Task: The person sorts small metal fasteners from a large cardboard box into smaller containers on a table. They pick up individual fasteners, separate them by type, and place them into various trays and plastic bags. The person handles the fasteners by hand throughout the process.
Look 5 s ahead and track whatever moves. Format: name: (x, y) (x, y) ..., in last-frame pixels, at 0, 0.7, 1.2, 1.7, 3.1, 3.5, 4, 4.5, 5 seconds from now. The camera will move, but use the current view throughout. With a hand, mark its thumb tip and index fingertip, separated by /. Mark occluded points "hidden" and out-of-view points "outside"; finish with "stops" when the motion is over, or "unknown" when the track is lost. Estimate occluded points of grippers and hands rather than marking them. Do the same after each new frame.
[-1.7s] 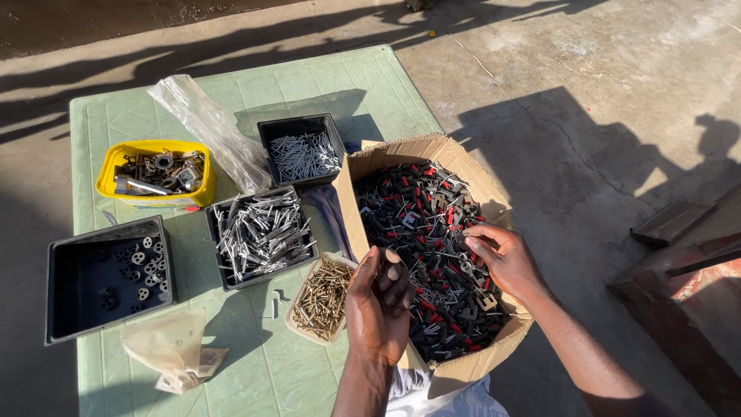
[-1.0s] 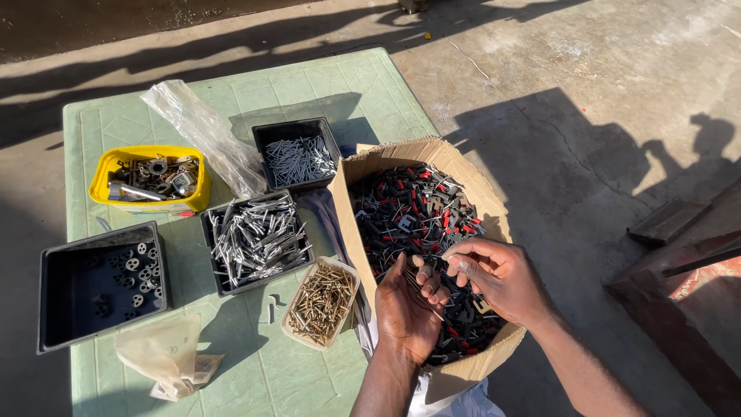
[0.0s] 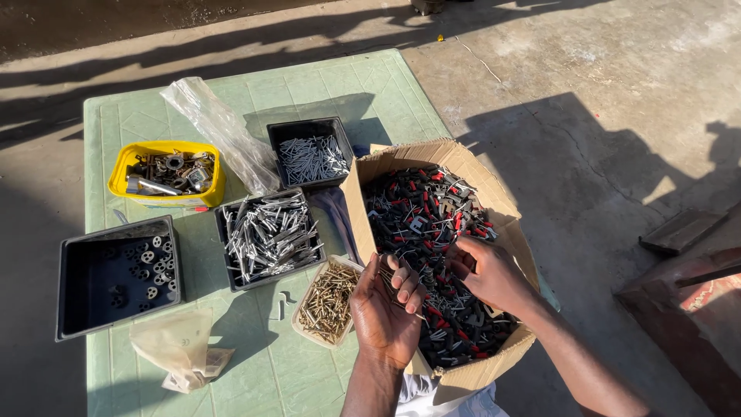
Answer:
handful of brass screws: (393, 292) (393, 297) (397, 298) (400, 288) (403, 276) (370, 311) (366, 329) (357, 340) (359, 340)
left hand: (377, 256)/(393, 265) (377, 255)/(390, 286) (386, 255)/(397, 287) (390, 251)/(403, 285) (393, 240)/(407, 261) (354, 281)/(375, 303) (353, 298)/(373, 325) (342, 309)/(363, 338) (347, 309)/(365, 336)
right hand: (444, 261)/(463, 267) (470, 290)/(481, 288) (460, 322)/(480, 308) (458, 313)/(457, 313) (463, 250)/(455, 248) (487, 295)/(475, 301) (460, 283)/(455, 286) (475, 271)/(494, 271) (486, 287)/(471, 281)

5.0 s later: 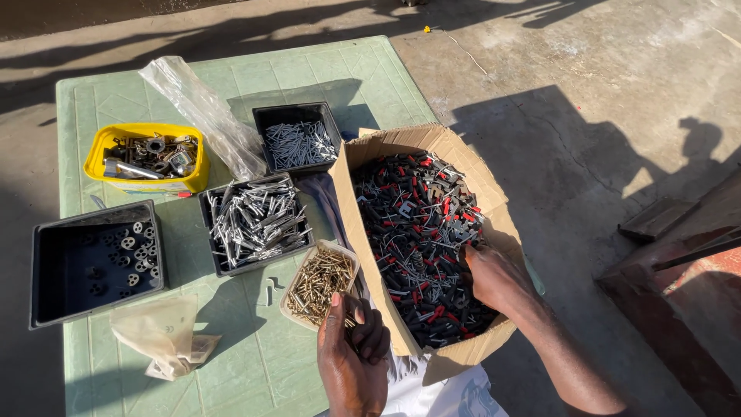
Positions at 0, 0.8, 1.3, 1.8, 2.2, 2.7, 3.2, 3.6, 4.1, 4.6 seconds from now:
handful of brass screws: (353, 327) (380, 325) (86, 304) (141, 311) (201, 319) (224, 319) (372, 331) (181, 310) (172, 307) (307, 264)
small black plastic wheel: hidden (418, 304) (105, 278) hidden hidden hidden hidden hidden hidden hidden
left hand: (340, 295)/(359, 322) (415, 305)/(415, 305) (108, 267)/(114, 279) (161, 281)/(162, 289) (217, 289)/(226, 299) (242, 291)/(251, 301) (414, 318)/(407, 304) (207, 279)/(203, 293) (138, 276)/(184, 271) (274, 238)/(322, 239)
right hand: (479, 275)/(464, 269) (430, 306)/(416, 291) (470, 301)/(460, 278) (469, 310)/(453, 294) (473, 304)/(469, 305) (464, 296)/(473, 295) (436, 309)/(422, 297) (454, 306)/(444, 279) (476, 299)/(471, 275) (473, 305)/(468, 278)

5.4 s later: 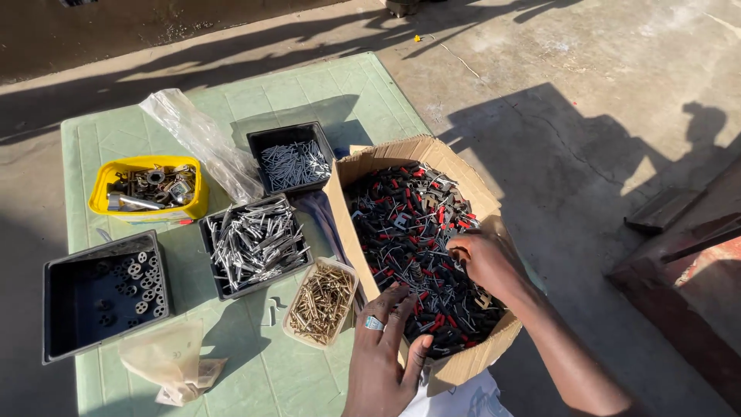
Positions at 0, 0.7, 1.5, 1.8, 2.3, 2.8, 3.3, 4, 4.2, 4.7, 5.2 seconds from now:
left hand: (426, 334)/(415, 295) (428, 303)/(423, 271) (396, 309)/(366, 283) (396, 310)/(366, 281) (391, 312)/(365, 284) (389, 316)/(362, 287) stops
right hand: (469, 251)/(472, 260) (451, 295)/(443, 284) (443, 275)/(446, 290) (450, 282)/(448, 293) (435, 315)/(446, 315) (430, 301)/(424, 310) (421, 270)/(431, 273) (447, 264)/(446, 277) (447, 259)/(464, 268) (456, 295)/(455, 287) (455, 265)/(446, 271)

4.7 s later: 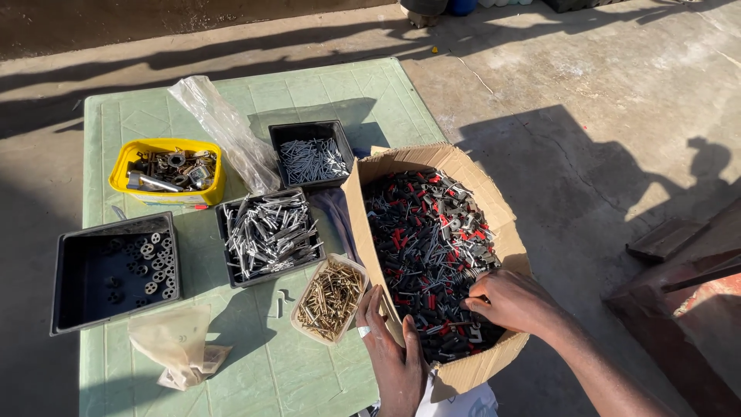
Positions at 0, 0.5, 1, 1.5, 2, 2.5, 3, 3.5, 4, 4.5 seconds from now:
handful of brass screws: hidden hidden (415, 285) (391, 305) (391, 305) (419, 312) (397, 309) (412, 297) (347, 317) (327, 322)
left hand: (402, 318)/(381, 287) (405, 316)/(383, 287) (397, 262)/(415, 257) (379, 280)/(391, 281) (381, 279)/(396, 278) (407, 271)/(418, 275) (388, 276)/(393, 290) (391, 270)/(410, 265) (332, 281)/(345, 296) (312, 288)/(324, 308)
right hand: (468, 304)/(466, 297) (467, 275)/(457, 279) (448, 256)/(440, 259) (432, 262)/(446, 269) (433, 256)/(452, 262) (453, 247)/(446, 240) (444, 248)/(450, 251) (440, 266)/(438, 266) (438, 265)/(419, 269) (464, 275)/(444, 263)

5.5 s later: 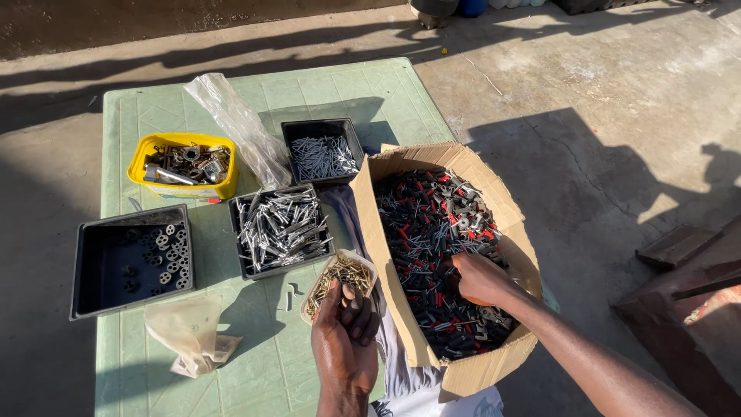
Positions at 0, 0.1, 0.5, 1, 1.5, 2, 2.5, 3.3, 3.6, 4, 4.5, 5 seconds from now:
handful of brass screws: (351, 312) (352, 312) (358, 312) (354, 312) (366, 316) (379, 313) (386, 319) (393, 311) (384, 320) (373, 321) (379, 318) (381, 324)
left hand: (338, 281)/(349, 296) (340, 281)/(353, 298) (347, 281)/(359, 298) (340, 282)/(354, 299) (357, 284)/(365, 302) (372, 282)/(381, 297) (375, 283)/(389, 305) (380, 283)/(395, 291) (368, 285)/(387, 309) (358, 286)/(377, 309) (363, 288)/(385, 298) (373, 290)/(381, 302)
right hand: (470, 277)/(468, 275) (465, 272)/(451, 260) (439, 288)/(426, 284) (464, 280)/(434, 264) (435, 272)/(449, 275) (462, 279)/(456, 262) (468, 279)/(454, 286) (444, 277)/(441, 285) (462, 271)/(441, 279) (469, 266)/(448, 255) (436, 260)/(430, 258) (492, 272)/(493, 279)

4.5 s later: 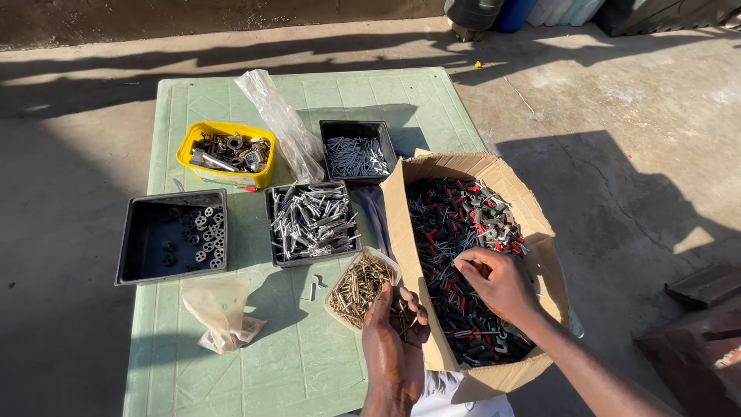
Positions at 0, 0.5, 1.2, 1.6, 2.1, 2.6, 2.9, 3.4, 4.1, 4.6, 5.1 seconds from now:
handful of brass screws: (401, 316) (402, 322) (419, 311) (437, 321) hidden hidden hidden hidden (411, 295) (404, 313) (402, 307)
left hand: (386, 286)/(408, 297) (397, 289)/(404, 301) (440, 290)/(446, 305) (463, 311)/(457, 320) (444, 310)/(438, 311) (447, 310)/(438, 316) (445, 310)/(438, 317) (448, 309)/(440, 315) (387, 269)/(421, 271) (395, 277)/(411, 299) (392, 275)/(407, 295)
right hand: (459, 267)/(453, 264) (514, 285)/(515, 291) (493, 304)/(486, 287) (472, 327)/(477, 339) (477, 285)/(467, 280) (476, 253)/(483, 263) (502, 220)/(507, 229) (495, 254)/(508, 256) (458, 252)/(447, 247) (459, 238)/(448, 220) (474, 224)/(474, 224)

